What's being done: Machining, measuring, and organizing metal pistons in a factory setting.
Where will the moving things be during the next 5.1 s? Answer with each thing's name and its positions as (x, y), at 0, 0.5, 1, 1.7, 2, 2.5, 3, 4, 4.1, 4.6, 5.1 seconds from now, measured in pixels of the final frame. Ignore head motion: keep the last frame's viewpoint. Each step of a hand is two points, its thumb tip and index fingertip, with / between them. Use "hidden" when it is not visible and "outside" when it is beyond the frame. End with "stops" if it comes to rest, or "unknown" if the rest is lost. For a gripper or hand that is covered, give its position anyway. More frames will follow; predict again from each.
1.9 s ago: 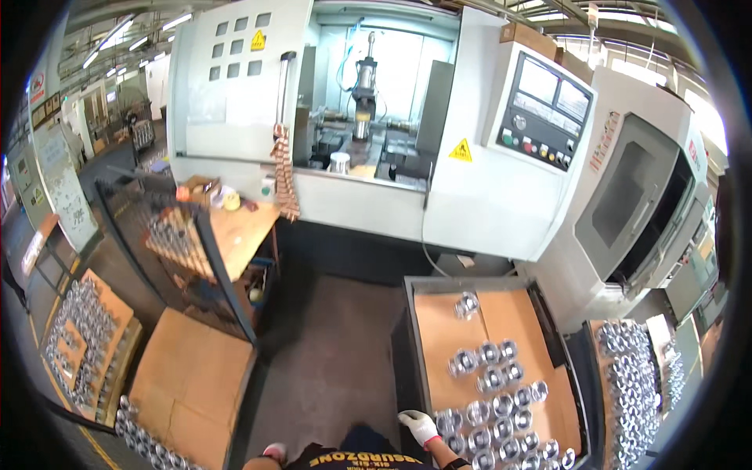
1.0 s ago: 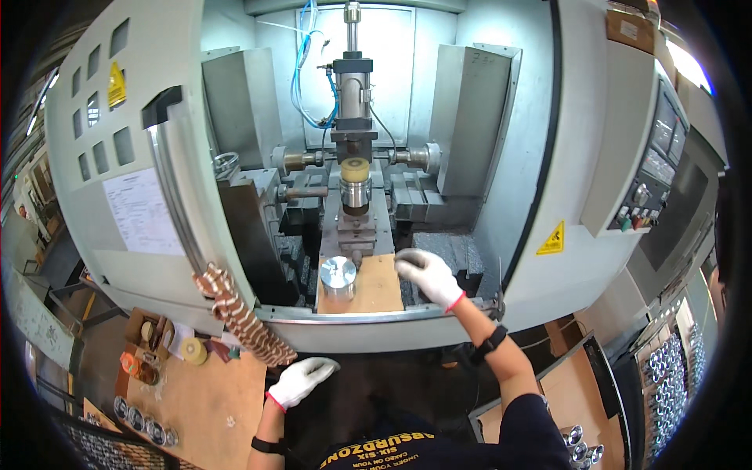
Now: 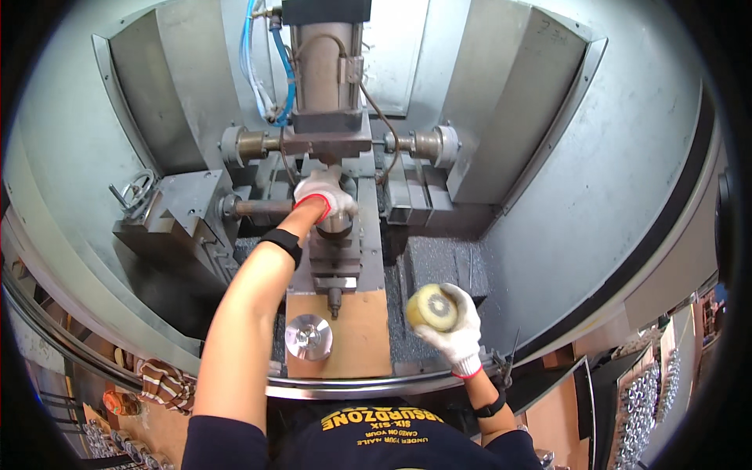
yellowish round pressing cap: (431, 309) (469, 349) (460, 399) (370, 443) (351, 448) (288, 425) (242, 362) stops
shiny metal piston: (335, 217) (386, 313) (373, 350) (361, 347) stops
shiny metal piston: (309, 337) (309, 337) (309, 337) (309, 337) (309, 337) (309, 337) (309, 337) (344, 208) (342, 206) stops
air blow gun with hose: (506, 370) (506, 370) (506, 370) (505, 360) (521, 368) (373, 276) (502, 373) stops
left hand: (354, 212)/(335, 174) (389, 325)/(389, 287) (392, 375)/(390, 325) (346, 420)/(382, 424) (325, 425)/(360, 426) (255, 402)/(298, 402) (216, 349)/(246, 341) stops
right hand: (414, 327)/(444, 287) (455, 363)/(488, 331) (442, 410)/(478, 377) (491, 372)/(509, 363) (507, 367)/(525, 360) (377, 286)/(384, 262) (491, 388)/(508, 389) (336, 221)/(356, 179) (335, 209)/(351, 173) (323, 208)/(335, 174) (318, 197)/(330, 173)

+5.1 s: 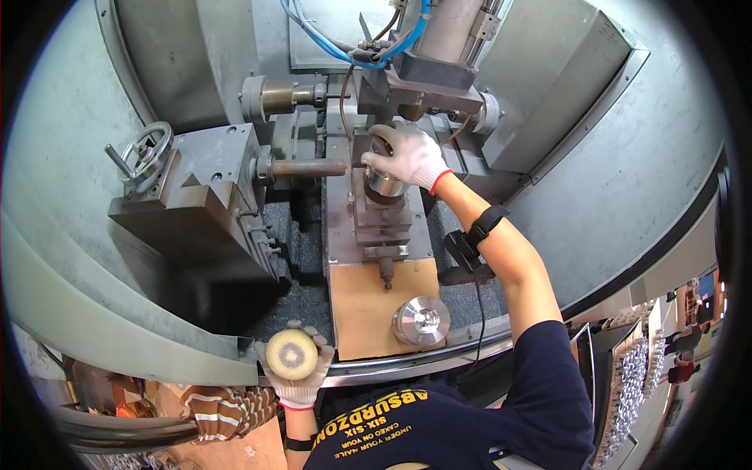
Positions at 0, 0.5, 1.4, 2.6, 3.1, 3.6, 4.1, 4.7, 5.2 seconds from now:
yellowish round pressing cap: (291, 354) (333, 369) (422, 329) (398, 135) stops
shiny metal piston: (421, 322) (421, 322) (421, 322) (421, 322) (428, 320) (416, 315) outside outside outside
left hand: (256, 342)/(294, 326) (299, 358)/(334, 341) (244, 405)/(255, 399) (351, 353)/(337, 340) (399, 327)/(382, 305) (417, 311)/(388, 273) outside outside outside/(240, 463)
right hand: (369, 158)/(377, 132) (346, 395)/(331, 337) (451, 318)/(421, 304) (461, 262)/(473, 224) (667, 296)/(659, 295) (577, 354)/(570, 370) (478, 382)/(483, 394) outside outside

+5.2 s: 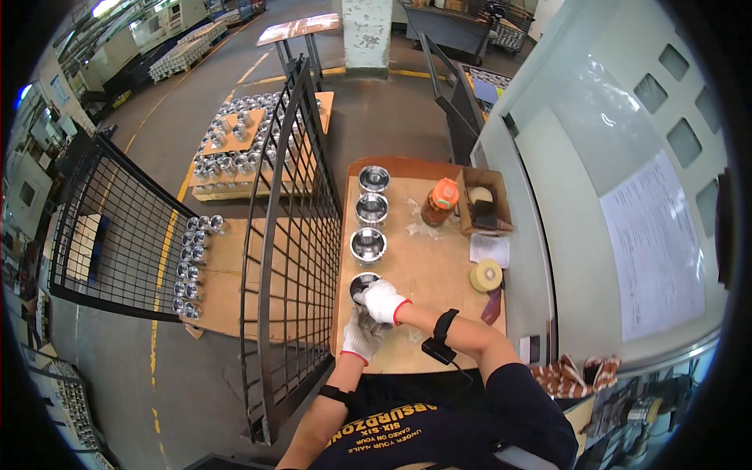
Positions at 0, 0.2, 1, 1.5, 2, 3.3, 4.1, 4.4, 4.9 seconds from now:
shiny metal piston: (367, 293) (365, 284) (398, 325) (434, 338) (433, 411) (211, 331) (228, 277) (225, 267) (223, 262)
shiny metal piston: (374, 181) (374, 181) (367, 190) (369, 236) (338, 405) (141, 366) (205, 299) (212, 297) (224, 288)
shiny metal piston: (371, 210) (371, 210) (366, 224) (381, 272) (364, 437) (155, 385) (200, 315) (207, 311) (217, 300)
shiny metal piston: (368, 246) (368, 246) (403, 296) (454, 313) (448, 376) (206, 301) (229, 256) (227, 246) (228, 245)
left hand: (355, 308)/(374, 307) (352, 298)/(369, 296) (369, 210)/(373, 195) (376, 252)/(377, 248) (351, 420)/(351, 412) (148, 377)/(145, 371) (205, 306)/(205, 300) (210, 302)/(213, 297) (220, 291)/(223, 285)
right hand: (365, 309)/(362, 303) (367, 297)/(365, 288) (391, 313)/(388, 305) (436, 331)/(437, 326) (439, 393)/(442, 379) (208, 318)/(206, 309) (228, 268)/(225, 257) (224, 255)/(223, 247) (224, 290)/(234, 283)

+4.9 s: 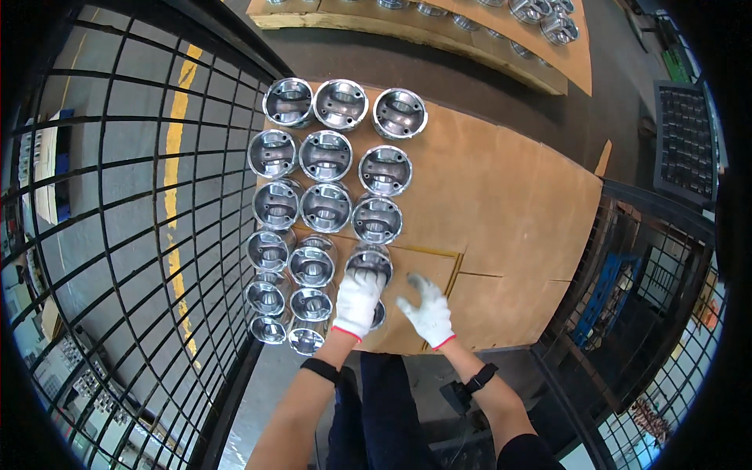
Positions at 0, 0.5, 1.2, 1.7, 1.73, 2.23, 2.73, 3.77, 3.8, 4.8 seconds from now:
shiny metal piston: (372, 313) (366, 305) (365, 294) hidden hidden hidden hidden hidden hidden hidden
left hand: (372, 286)/(379, 270) (368, 290)/(377, 268) (344, 440)/(340, 423) outside/(408, 449) outside/(411, 453) outside outside outside outside outside
right hand: (397, 297)/(415, 273) (361, 298)/(375, 283) (395, 384)/(407, 371) outside outside outside outside outside outside outside

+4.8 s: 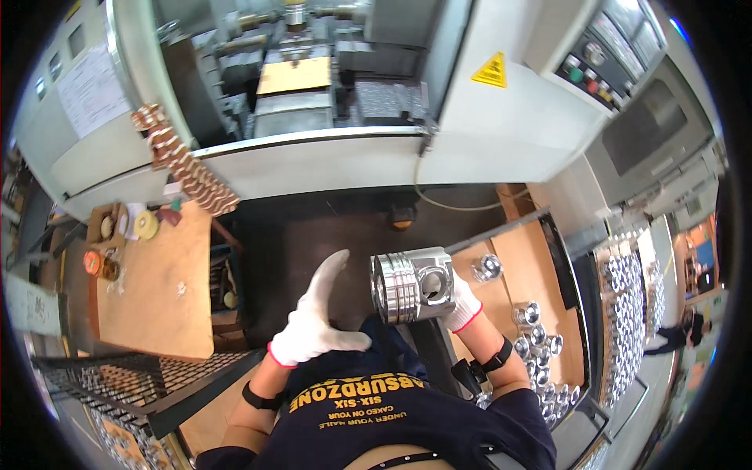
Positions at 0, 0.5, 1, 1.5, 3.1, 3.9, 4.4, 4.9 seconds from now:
shiny metal piston: (412, 286) (307, 236) (182, 266) (160, 254) hidden (172, 265) hidden hidden
shiny metal piston: hidden hidden (301, 216) (285, 208) (465, 314) (401, 321) (477, 366) (463, 369)
left hand: (364, 341)/(344, 256) (331, 276)/(273, 215) (195, 261)/(173, 269) (174, 259)/(151, 243) (435, 306)/(447, 308) (355, 288)/(391, 283) (421, 361)/(438, 342) (423, 351)/(422, 345)
right hand: (413, 273)/(403, 266) (338, 229)/(319, 229) (320, 215)/(316, 215) (301, 234)/(305, 236) (433, 339)/(452, 322) (407, 305)/(395, 293) (467, 335)/(444, 314) (417, 345)/(457, 324)

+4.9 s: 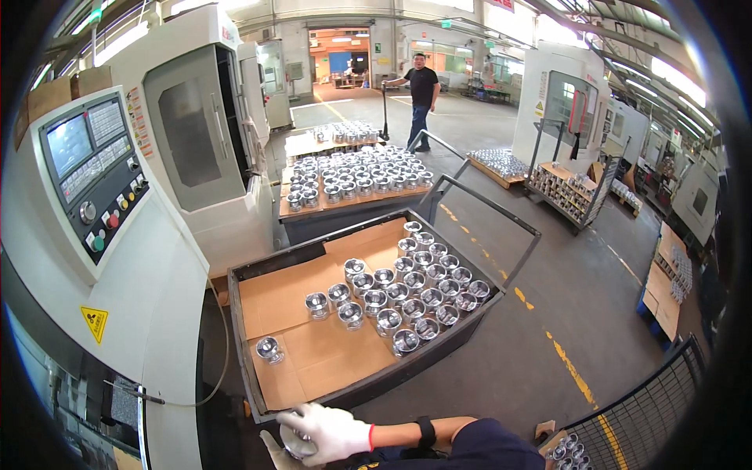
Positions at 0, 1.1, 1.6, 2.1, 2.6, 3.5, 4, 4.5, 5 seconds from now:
shiny metal piston: (300, 436) hidden hidden hidden hidden (551, 449) outside (553, 460) (591, 466)
left hand: (316, 442)/(319, 435) (408, 415)/(434, 415) (443, 440)/(466, 445) (485, 399)/(499, 406) (546, 395)/(547, 412) (562, 455)/outside outside (565, 461)/outside (614, 448)/outside
right hand: (303, 452)/(284, 418) (310, 467)/(314, 457) outside/(329, 465) (409, 419)/(417, 408) (500, 383)/(507, 386) unknown

